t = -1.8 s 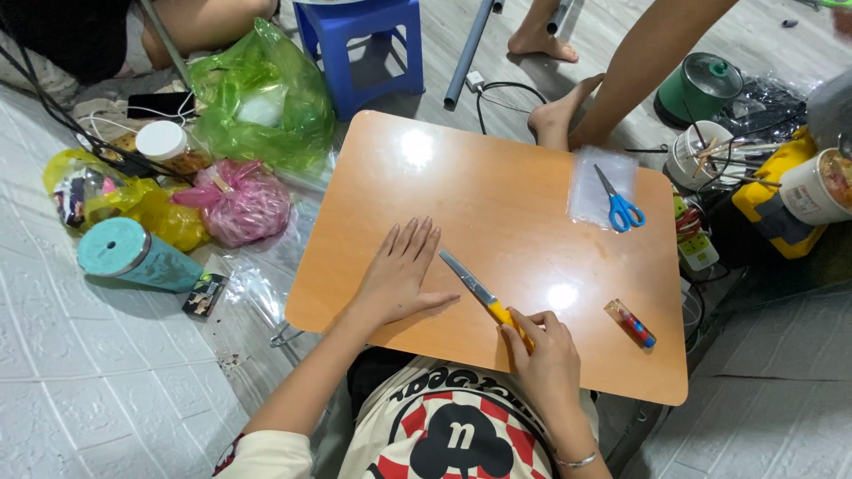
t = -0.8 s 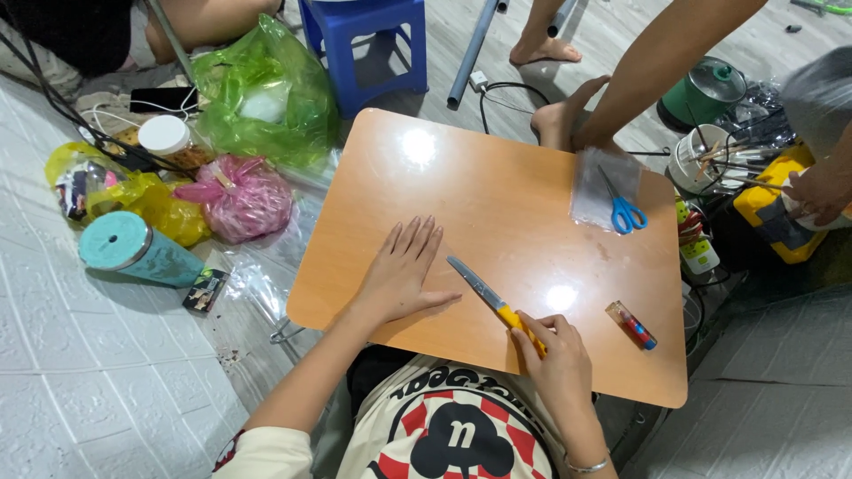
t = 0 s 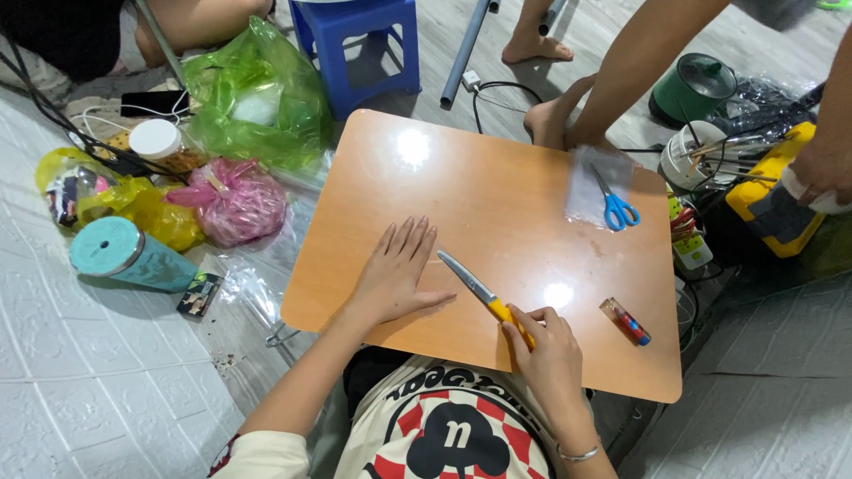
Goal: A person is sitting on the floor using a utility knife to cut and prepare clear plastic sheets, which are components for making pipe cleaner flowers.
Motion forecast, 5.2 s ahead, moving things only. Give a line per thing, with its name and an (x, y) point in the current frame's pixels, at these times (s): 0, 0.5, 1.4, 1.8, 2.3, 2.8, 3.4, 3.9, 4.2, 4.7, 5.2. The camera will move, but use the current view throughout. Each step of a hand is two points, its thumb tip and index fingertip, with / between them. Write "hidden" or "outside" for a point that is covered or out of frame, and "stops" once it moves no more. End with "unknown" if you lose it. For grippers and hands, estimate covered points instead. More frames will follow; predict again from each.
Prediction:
yellow-handled knife: (489, 299) (477, 291) (474, 288) (477, 290) (475, 287) (471, 280) (466, 274) (457, 238) (474, 227) stops
small clear plastic sheet: (429, 275) (429, 275) (429, 275) (429, 275) (429, 275) (429, 275) (429, 275) (429, 275) (429, 275) (433, 279) (528, 190)
left hand: (452, 295)/(428, 226) (452, 296)/(427, 227) (453, 300)/(430, 231) (454, 299)/(431, 231) (452, 300)/(431, 231) (453, 301)/(432, 231) (453, 300)/(432, 231) (451, 301)/(432, 232) (449, 299)/(432, 230) (447, 302)/(432, 227) (496, 267)/(507, 216)
right hand: (509, 326)/(514, 307) (495, 314)/(500, 298) (487, 309)/(493, 296) (493, 314)/(501, 300) (490, 309)/(498, 295) (485, 300)/(492, 287) (475, 291)/(482, 280) (467, 263)/(476, 254) (452, 270)/(462, 255) (439, 260)/(451, 260) (557, 198)/(555, 198)

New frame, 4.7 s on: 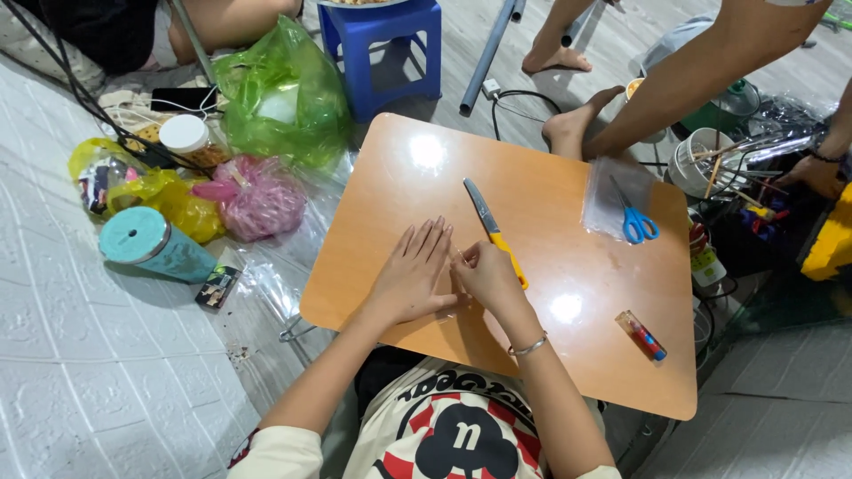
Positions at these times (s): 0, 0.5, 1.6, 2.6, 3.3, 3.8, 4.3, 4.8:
blue-handled scissors: (632, 216) (632, 216) (632, 216) (632, 216) (647, 235) (650, 193) (623, 217) (619, 212)
small clear plastic sheet: (449, 279) (545, 197) (605, 205) (610, 205) (609, 209) (609, 209) hidden hidden
left hand: (460, 304)/(449, 228) (512, 271)/(527, 221) (578, 210)/(586, 206) (594, 193)/(597, 172) (588, 201)/(596, 174) (592, 200)/(591, 177) (597, 195)/(603, 162) (262, 165)/(267, 161)
right hand: (455, 262)/(466, 262) (575, 207)/(573, 207) (624, 213)/(626, 215) (620, 216)/(622, 217) (641, 255)/(646, 254) (635, 217)/(644, 217) (619, 234)/(629, 231) (552, 250)/(544, 264)

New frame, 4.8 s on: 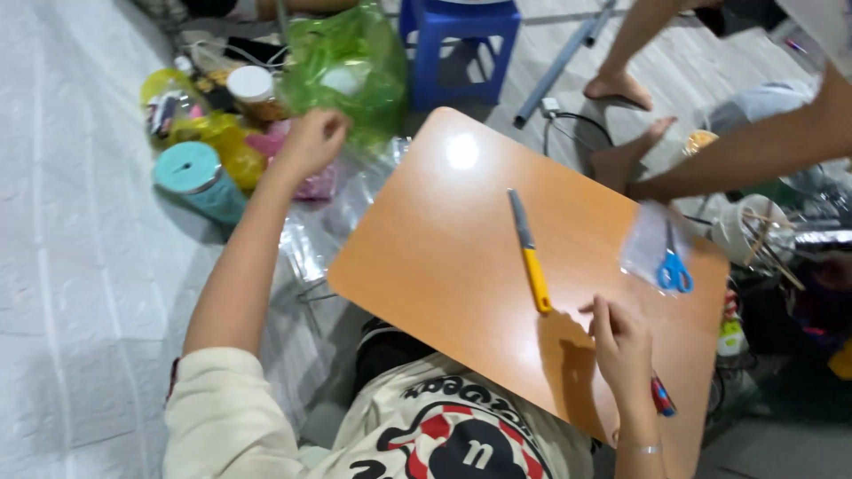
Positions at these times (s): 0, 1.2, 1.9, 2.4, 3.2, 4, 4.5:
yellow-handled knife: (530, 250) (530, 250) (530, 250) (530, 250) (560, 272) (473, 257) (470, 255)
large clear plastic sheet: hidden (325, 249) (308, 154) (448, 232) (457, 229) stops
left hand: (341, 130)/(345, 128) (292, 248)/(296, 238) (347, 200)/(360, 181) (467, 312)/(476, 281) (460, 315)/(460, 303) stops
right hand: (598, 301)/(584, 313) (595, 350)/(588, 358) (584, 344)/(577, 352) (565, 326)/(577, 326) (563, 305)/(575, 300) (489, 293)/(471, 290) (487, 290)/(462, 289)

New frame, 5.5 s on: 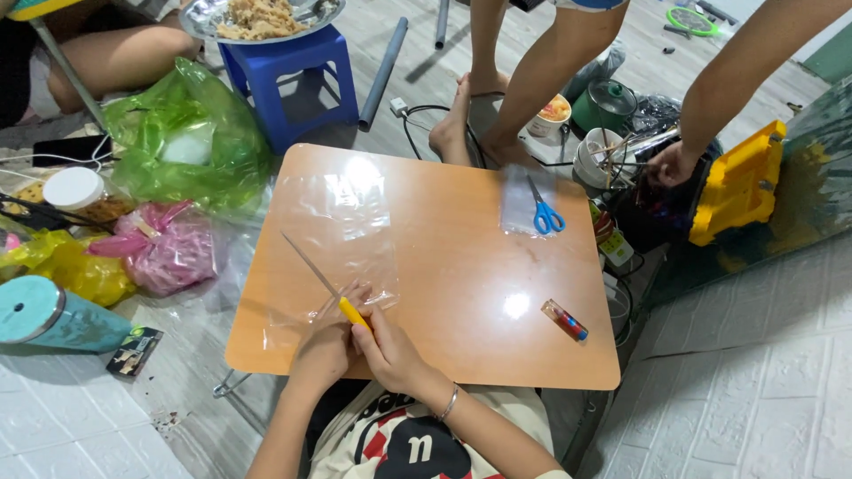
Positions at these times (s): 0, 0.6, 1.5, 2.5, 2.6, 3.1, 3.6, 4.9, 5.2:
yellow-handled knife: (339, 297) (338, 294) (417, 284) (451, 283) (454, 280) (442, 283) (447, 279) (451, 286) (467, 281)
large clear plastic sheet: (333, 246) (333, 246) (328, 253) (344, 256) (343, 258) (341, 256) (345, 265) (352, 288) (344, 279)
left hand: (357, 331)/(373, 304) (355, 334)/(366, 303) (360, 334)/(357, 325) (408, 315)/(387, 325) (409, 318)/(384, 328) (410, 319)/(392, 328) (405, 327)/(397, 327) (229, 150)/(217, 108) (430, 363)/(406, 329)
right hand: (359, 329)/(349, 319) (357, 325)/(349, 317) (433, 313)/(424, 309) (459, 313)/(456, 301) (462, 311)/(460, 300) (452, 314)/(454, 302) (414, 312)/(438, 316) (430, 316)/(440, 324) (432, 313)/(445, 317)

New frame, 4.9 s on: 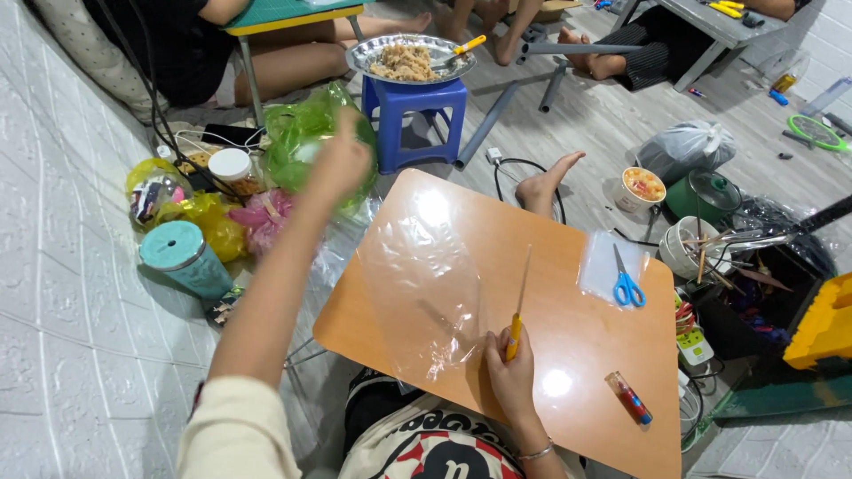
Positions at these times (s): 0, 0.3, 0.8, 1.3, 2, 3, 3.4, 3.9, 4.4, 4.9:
yellow-handled knife: (516, 314) (533, 312) (550, 345) (556, 379) (521, 353) (512, 344) (513, 345) (508, 344) stops
large clear plastic sheet: (423, 293) (419, 282) (412, 276) (420, 284) (414, 277) stops
left hand: (356, 150)/(356, 115) (486, 378)/(468, 341) (469, 323)/(465, 325) (485, 334)/(476, 338) (487, 340)/(474, 331) (498, 334)/(472, 280) (500, 333)/(473, 280) (497, 334)/(472, 280) (485, 326)/(492, 280) (489, 332)/(481, 277)
right hand: (489, 337)/(497, 347) (492, 334)/(504, 342) (576, 361)/(556, 374) (572, 402)/(583, 404) (530, 384)/(541, 372) (523, 374)/(538, 365) (521, 375)/(537, 364) (515, 370)/(527, 358) stops

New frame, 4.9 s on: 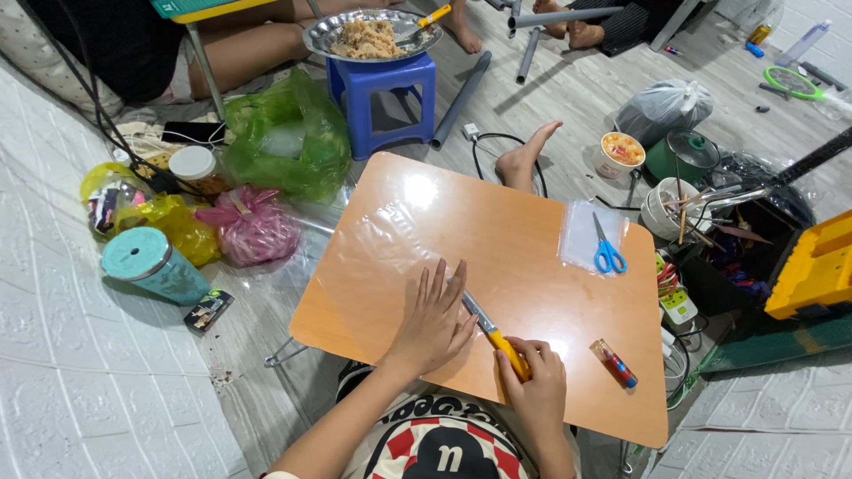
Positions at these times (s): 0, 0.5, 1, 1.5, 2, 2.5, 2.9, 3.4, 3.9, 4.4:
yellow-handled knife: (491, 331) (492, 332) (492, 332) (498, 333) (503, 339) stops
red and blue lighter: (614, 365) (614, 365) (614, 365) (614, 365) (614, 365) (614, 365) (608, 318) (608, 244) (584, 234) (593, 239)
right hand: (498, 356)/(509, 342) (498, 356)/(508, 343) (498, 356)/(507, 343) (507, 359)/(517, 344) (513, 366)/(525, 352) (511, 367)/(525, 356) (613, 322)/(619, 317) (600, 242)/(609, 232) (589, 242)/(587, 226) (589, 262)/(590, 240)

